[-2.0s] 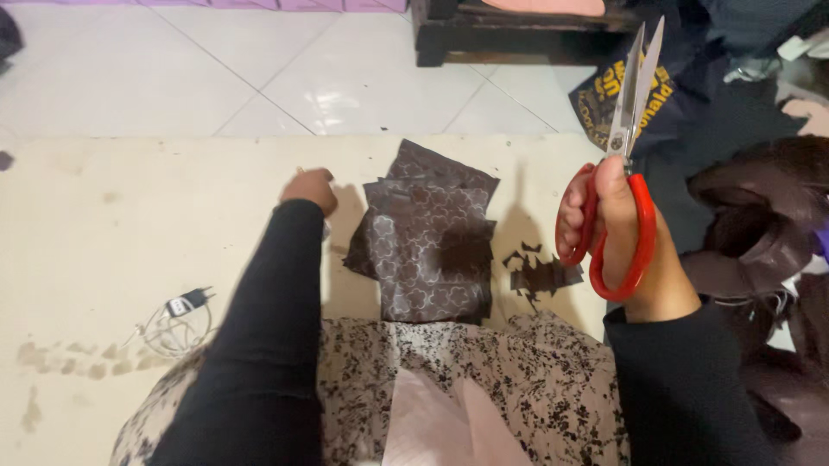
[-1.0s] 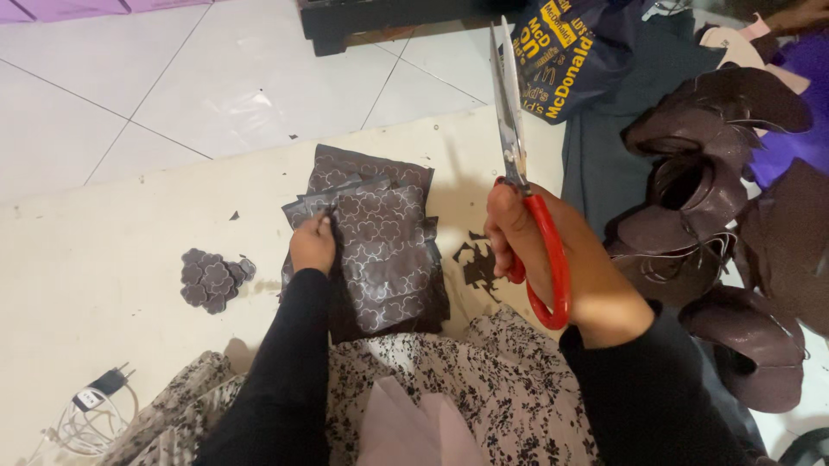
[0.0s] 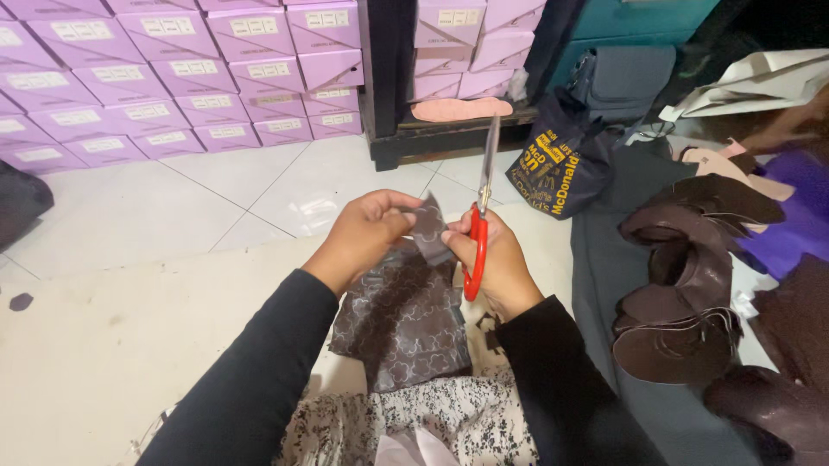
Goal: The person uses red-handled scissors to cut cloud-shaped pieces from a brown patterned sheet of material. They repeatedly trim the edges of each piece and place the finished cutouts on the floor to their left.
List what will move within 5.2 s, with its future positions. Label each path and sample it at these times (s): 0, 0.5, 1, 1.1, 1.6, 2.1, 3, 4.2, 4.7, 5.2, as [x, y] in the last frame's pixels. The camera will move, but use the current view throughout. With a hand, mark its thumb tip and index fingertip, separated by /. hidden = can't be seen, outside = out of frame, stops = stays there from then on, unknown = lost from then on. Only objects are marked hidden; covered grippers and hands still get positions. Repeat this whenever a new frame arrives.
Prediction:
red-handled scissors: [482, 210] [476, 224] [459, 236] [442, 248] [446, 255] [443, 254] [446, 253] [439, 260] stops
small brown patterned piece: [426, 229] [402, 225] [401, 216] [388, 205] [413, 204] [410, 205] [406, 205] [412, 215] [404, 220] [403, 223]
left hand: [412, 217]/[420, 207] [397, 239]/[395, 229] [401, 225]/[402, 218] [381, 216]/[386, 210] [413, 217]/[417, 214] [410, 220]/[413, 214] [406, 218]/[407, 212] [409, 223]/[410, 215] [403, 224]/[404, 214] [402, 225]/[401, 217]
right hand: [446, 236]/[462, 232] [440, 248]/[458, 249] [426, 254]/[439, 256] [417, 267]/[429, 274] [430, 271]/[434, 283] [430, 265]/[441, 285] [431, 261]/[444, 286] [429, 266]/[437, 295] [426, 269]/[443, 298] [426, 272]/[442, 299]

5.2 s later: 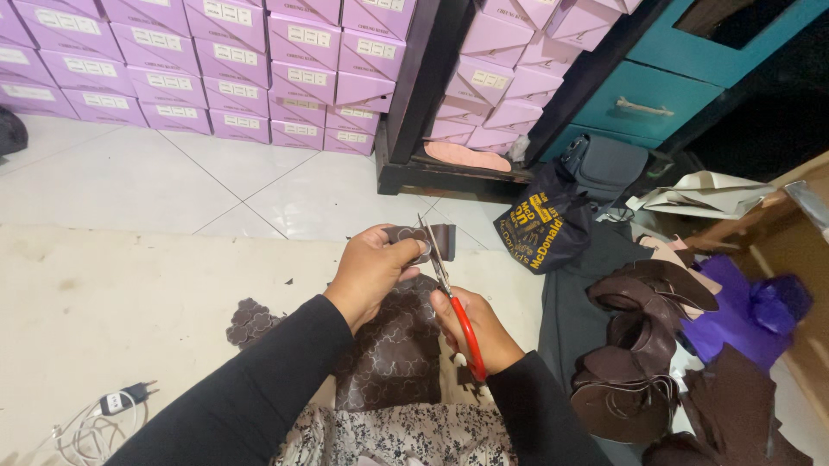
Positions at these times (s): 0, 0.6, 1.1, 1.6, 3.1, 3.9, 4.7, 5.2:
left hand: [422, 244]/[420, 237] [427, 241]/[432, 245] [428, 243]/[431, 249] [426, 243]/[428, 246] [422, 247]/[431, 243] [418, 245]/[428, 247] [428, 256]/[433, 258] [431, 255]/[431, 248]

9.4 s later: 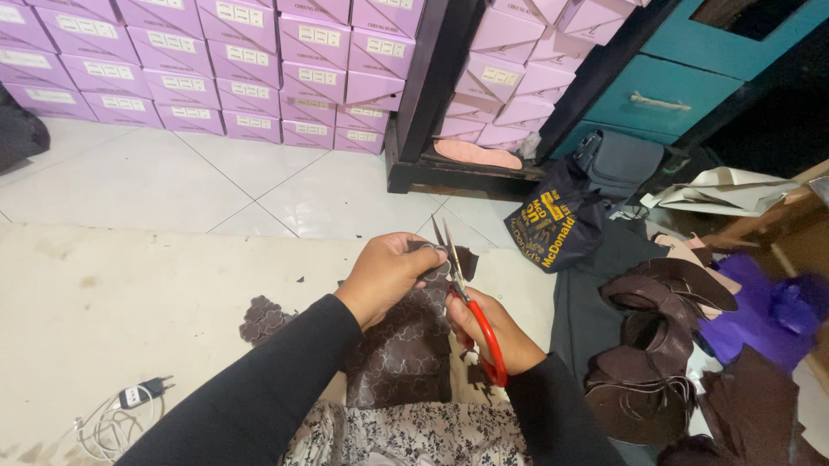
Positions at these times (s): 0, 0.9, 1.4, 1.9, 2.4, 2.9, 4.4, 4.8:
small brown patterned piece: [438, 261] [432, 262] [432, 255] [432, 249] [427, 247] [422, 252] [432, 237] [439, 241]
left hand: [442, 253]/[442, 257] [436, 250]/[437, 254] [437, 254]/[439, 256] [440, 250]/[443, 255] [436, 254]/[434, 261] [431, 258]/[433, 259] [435, 242]/[431, 237] [443, 248]/[439, 241]
right hand: [454, 300]/[453, 318] [449, 298]/[454, 322] [454, 301]/[464, 322] [456, 297]/[460, 322] [452, 299]/[461, 322] [458, 290]/[465, 315] [441, 297]/[437, 312] [455, 291]/[439, 308]

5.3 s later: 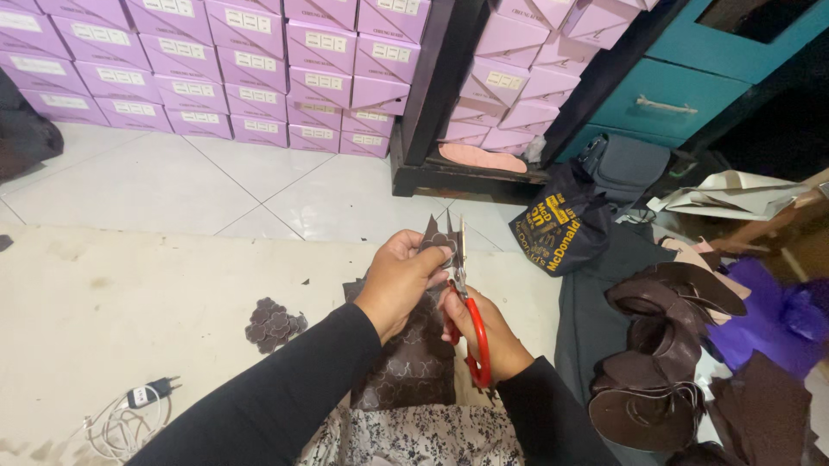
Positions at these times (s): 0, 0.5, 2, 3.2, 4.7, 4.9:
left hand: [445, 250]/[438, 246] [443, 246]/[435, 247] [433, 238]/[427, 238] [428, 236]/[430, 237] [437, 249]/[427, 222] [435, 248]/[425, 223]
right hand: [451, 295]/[440, 311] [450, 292]/[443, 315] [449, 293]/[456, 322] [444, 295]/[449, 323] [454, 299]/[456, 321] [454, 299]/[459, 320]

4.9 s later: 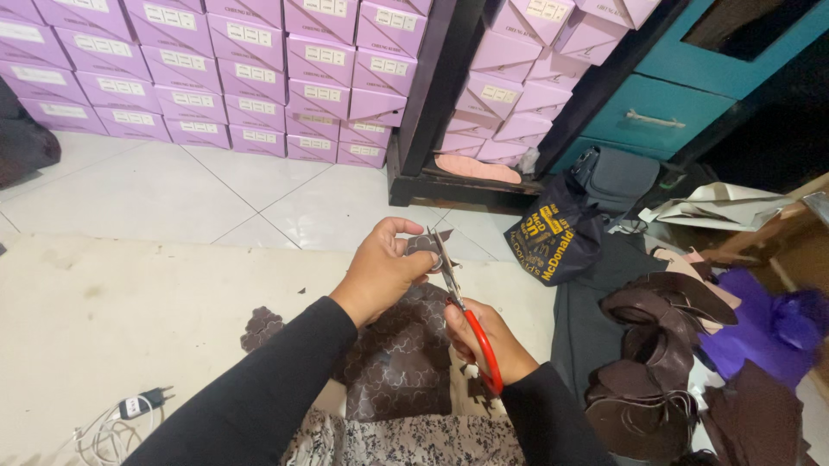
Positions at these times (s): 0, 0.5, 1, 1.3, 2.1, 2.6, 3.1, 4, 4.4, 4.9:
red-handled scissors: [459, 300] [458, 298] [459, 304] [456, 302] [458, 304] [465, 305] [465, 305] [466, 300] [466, 300] [480, 289]
small brown patterned piece: [425, 249] [426, 246] [426, 256] [425, 254] [427, 256] [436, 261] [441, 269] [443, 266] [442, 267] [428, 254]
left hand: [432, 257]/[422, 233] [434, 260]/[422, 230] [433, 270]/[418, 241] [432, 264]/[417, 240] [432, 267]/[422, 247] [442, 270]/[431, 252] [449, 269]/[446, 268] [449, 268]/[446, 267] [444, 267]/[440, 262] [434, 261]/[434, 260]
right hand: [451, 307]/[455, 328] [450, 306]/[456, 330] [451, 315]/[461, 335] [450, 311]/[459, 334] [449, 313]/[455, 333] [457, 313]/[454, 328] [459, 315]/[455, 331] [457, 304]/[455, 326] [460, 306]/[460, 329] [473, 297]/[462, 317]

